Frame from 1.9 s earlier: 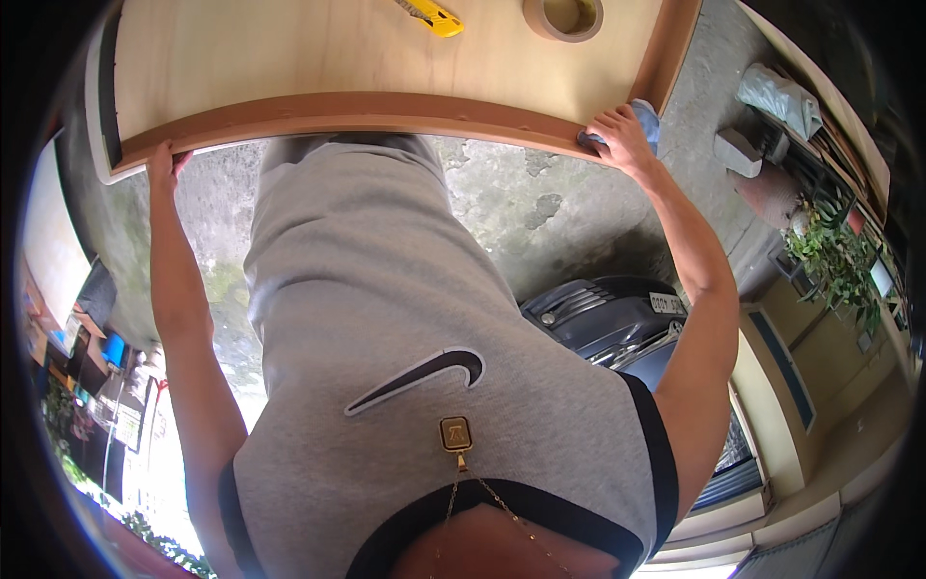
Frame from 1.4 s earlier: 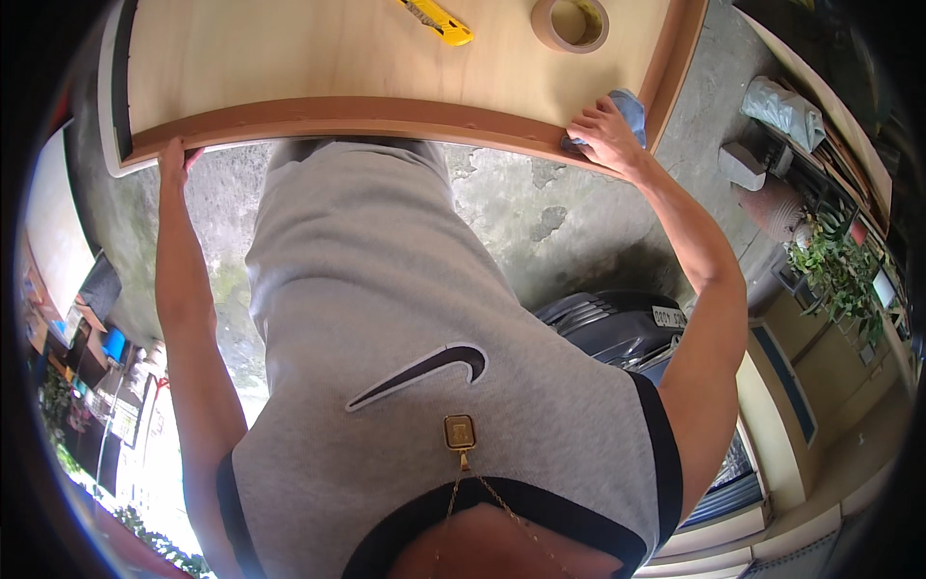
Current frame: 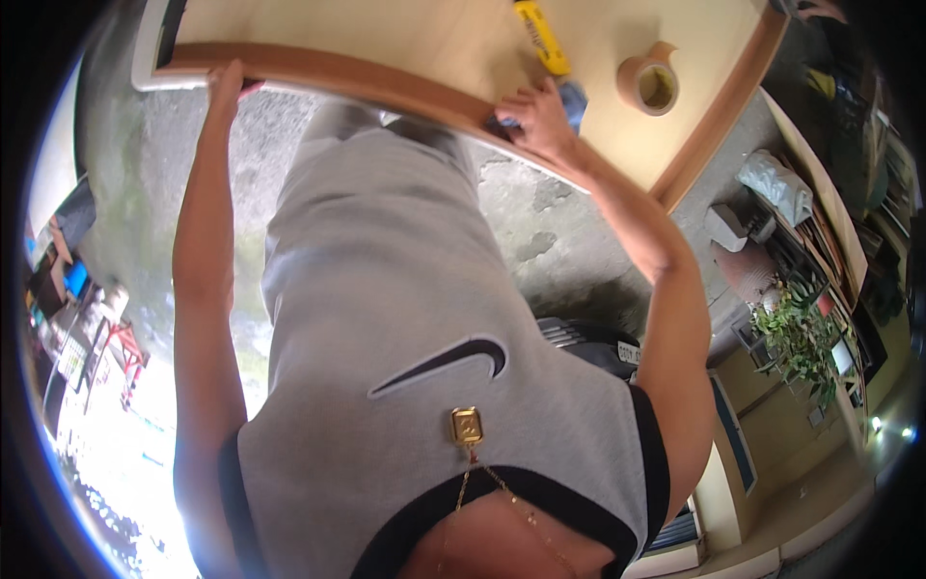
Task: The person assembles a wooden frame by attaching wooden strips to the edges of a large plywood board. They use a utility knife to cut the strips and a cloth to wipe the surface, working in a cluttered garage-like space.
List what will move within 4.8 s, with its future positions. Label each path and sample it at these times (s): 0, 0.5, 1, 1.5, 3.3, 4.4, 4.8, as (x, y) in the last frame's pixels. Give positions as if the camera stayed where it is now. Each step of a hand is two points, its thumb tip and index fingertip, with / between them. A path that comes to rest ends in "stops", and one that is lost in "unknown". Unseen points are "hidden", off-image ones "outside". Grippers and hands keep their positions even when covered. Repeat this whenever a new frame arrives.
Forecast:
wooden frame with plywood backing: (485, 29) (507, 14) outside outside outside outside outside
blue cloth: (567, 106) (476, 55) (420, 31) (379, 25) (211, 19) (364, 46) (397, 19)
left hand: (243, 64)/(247, 68) (247, 64)/(239, 72) (252, 62)/(241, 78) (253, 65)/(245, 84) (294, 72)/(271, 84) (182, 50)/(183, 57) (188, 52)/(185, 55)
right hand: (513, 126)/(506, 116) (422, 96)/(409, 88) (377, 73)/(363, 67) (350, 71)/(337, 66) (205, 49)/(197, 47) (384, 15)/(411, 17) (451, 11)/(489, 4)

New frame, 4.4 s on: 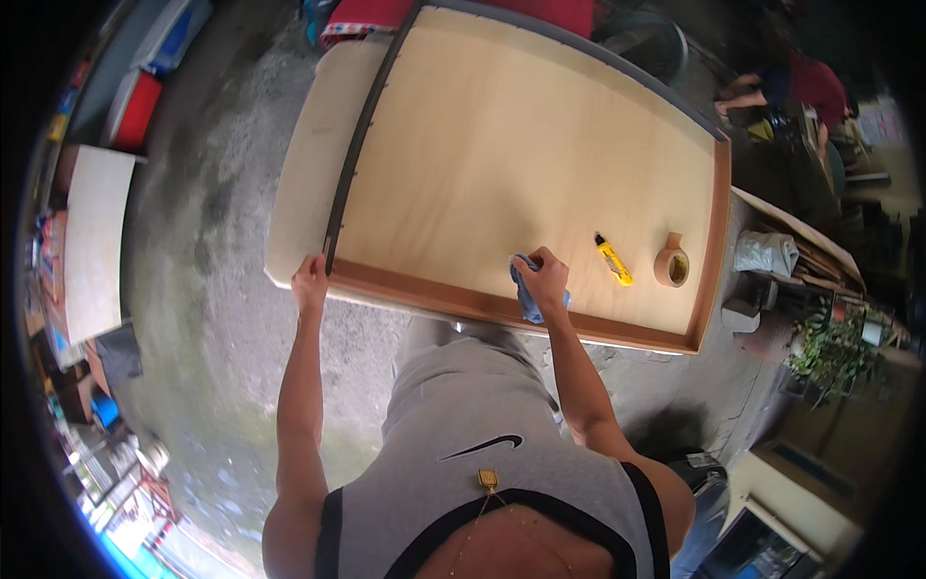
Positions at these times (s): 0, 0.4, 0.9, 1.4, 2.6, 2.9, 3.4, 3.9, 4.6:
wooden frame with plywood backing: (528, 166) (542, 175) (568, 186) (567, 185) (568, 191) (577, 190) (579, 181) (604, 220) (582, 305)
blue cloth: (531, 291) (559, 276) stops
left hand: (321, 256)/(319, 262) (317, 256)/(310, 257) (304, 262)/(293, 257) (337, 259)/(304, 235) (548, 50)/(545, 30) (555, 53)/(548, 38) (561, 52)/(552, 41) (547, 69)/(535, 52) (389, 153)/(344, 137)
right hand: (517, 259)/(531, 259) (562, 255)/(580, 245) (629, 332)/(642, 332) (627, 331)/(645, 330) (564, 348)/(550, 357) (562, 351)/(543, 361) (555, 362)/(548, 361) (595, 385)/(589, 381) (681, 348)/(670, 338)

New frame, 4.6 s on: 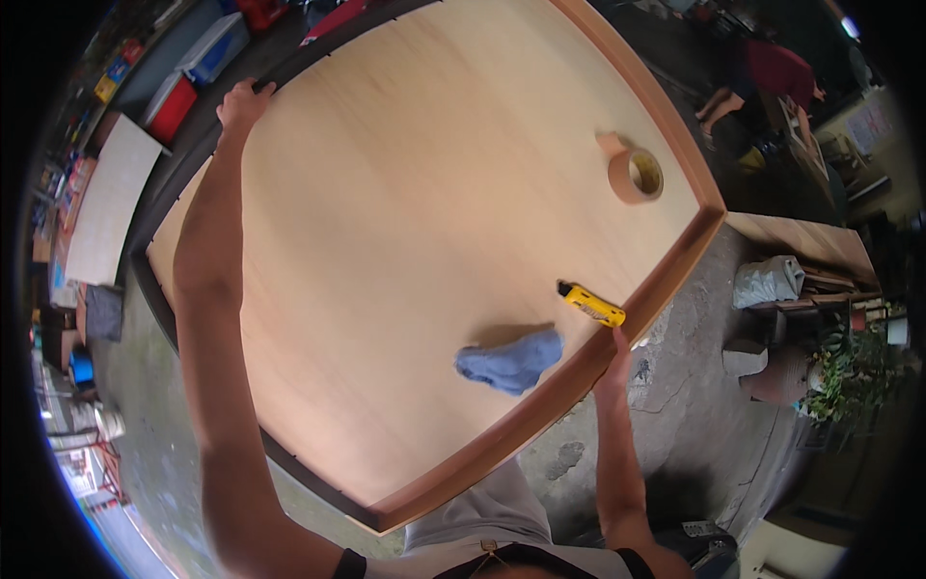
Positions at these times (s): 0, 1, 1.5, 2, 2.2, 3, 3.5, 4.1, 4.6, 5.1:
wooden frame with plywood backing: (427, 224) (416, 258) (411, 253) (428, 246) (452, 251) (477, 186) (467, 194) (475, 183) (489, 181) (509, 166)
roll of brown tape: (635, 175) (635, 175) (635, 175) (635, 175) (635, 175) (635, 175) (635, 175) (635, 175) (467, 11) (762, 252)
left hand: (272, 89)/(252, 82) (243, 336)/(242, 353) (313, 383)/(317, 402) (339, 388)/(334, 396) (346, 383)/(340, 386) (470, 327)/(466, 324) (418, 313)/(415, 312) (387, 206)/(378, 206) (386, 105)/(371, 103) (631, 282)/(652, 271)
right hand: (619, 328)/(606, 319) (550, 127)/(557, 131) (498, 104)/(511, 104) (639, 318)/(653, 313) (585, 376)/(592, 365) (647, 236)/(645, 240) (639, 232)/(638, 238) (655, 250)/(660, 258) (648, 255)/(653, 264) (677, 259)/(659, 259)

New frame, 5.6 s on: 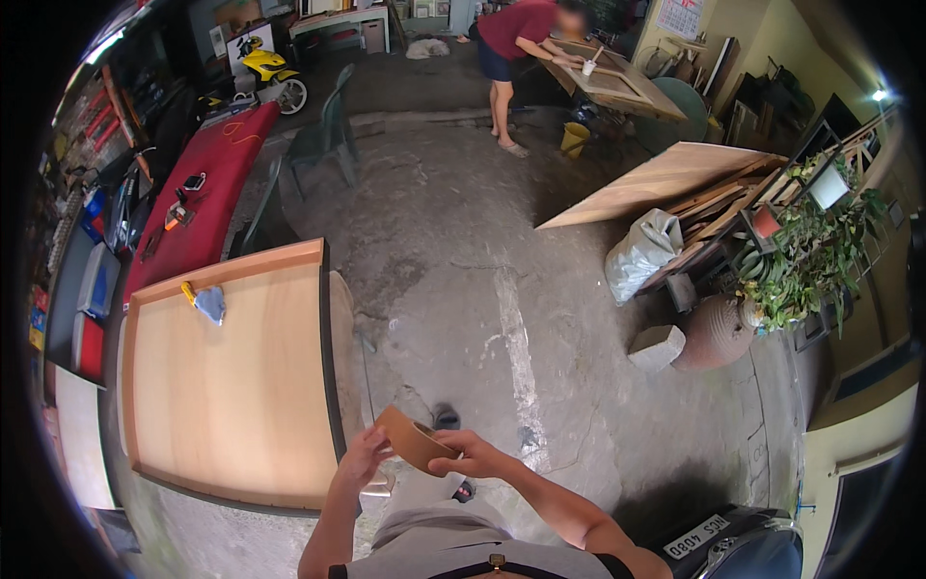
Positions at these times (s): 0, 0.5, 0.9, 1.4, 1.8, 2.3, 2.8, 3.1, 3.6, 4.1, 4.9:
roll of brown tape: (417, 441) (431, 323) (426, 270) (391, 235) (324, 240) (315, 241) (311, 200) (304, 191) (296, 175) (296, 195) (308, 246)
left hand: (384, 431)/(391, 423) (402, 312)/(398, 313) (342, 249)/(335, 260) (311, 297)/(316, 307) (280, 350)/(284, 356) (300, 361)/(308, 364) (357, 278)/(365, 282) (353, 245)/(365, 253) (361, 298)/(375, 345) (415, 470)/(413, 484) (360, 513)/(370, 531)
right hand: (433, 464)/(428, 457) (443, 355)/(441, 345) (437, 291)/(416, 281) (425, 243)/(409, 252) (360, 239)/(347, 248) (332, 231)/(320, 250) (320, 199)/(316, 215) (315, 186)/(313, 205) (307, 170)/(305, 184) (307, 197)/(303, 201) (316, 246)/(319, 243)

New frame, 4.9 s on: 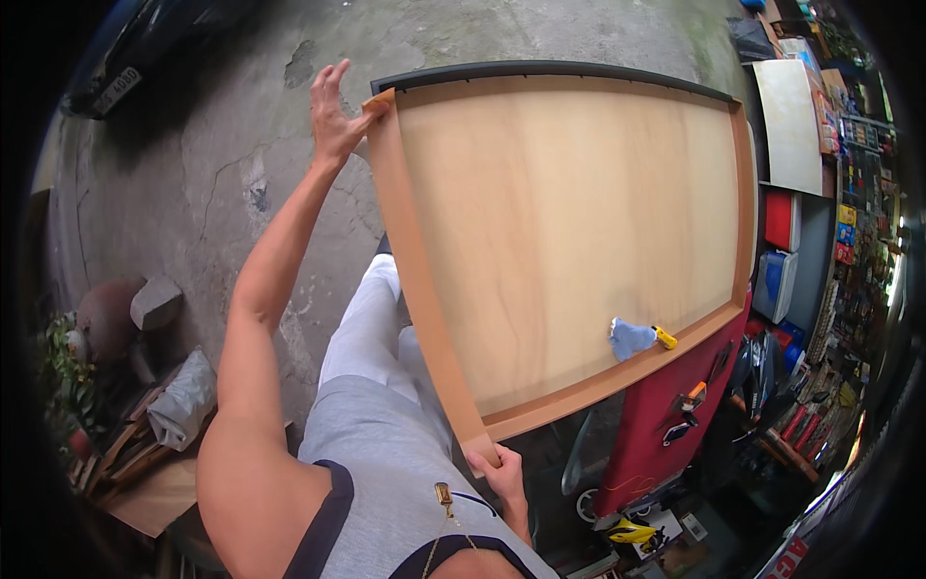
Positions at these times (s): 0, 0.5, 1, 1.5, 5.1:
left hand: (379, 95)/(362, 71) (375, 87)/(372, 86) (392, 83)/(387, 80) (390, 86)/(386, 82) unknown
right hand: (471, 455)/(473, 453) (481, 466)/(483, 467) (483, 472)/(485, 474) (486, 468)/(488, 471) (479, 446)/(489, 453)

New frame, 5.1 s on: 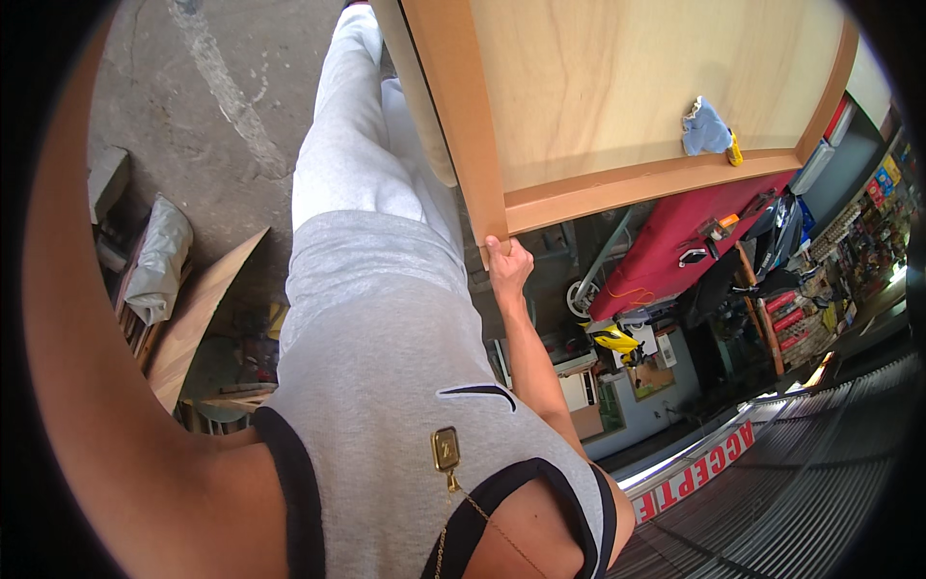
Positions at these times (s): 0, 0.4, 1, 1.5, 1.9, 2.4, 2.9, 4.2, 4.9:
yellow utility knife: (734, 148) (734, 148) (734, 148) (734, 148) (734, 148) (734, 148) (734, 148) (679, 221) (471, 279)
right hand: (486, 237)/(498, 246) (481, 233)/(523, 230) (500, 220)/(552, 246) outside unknown

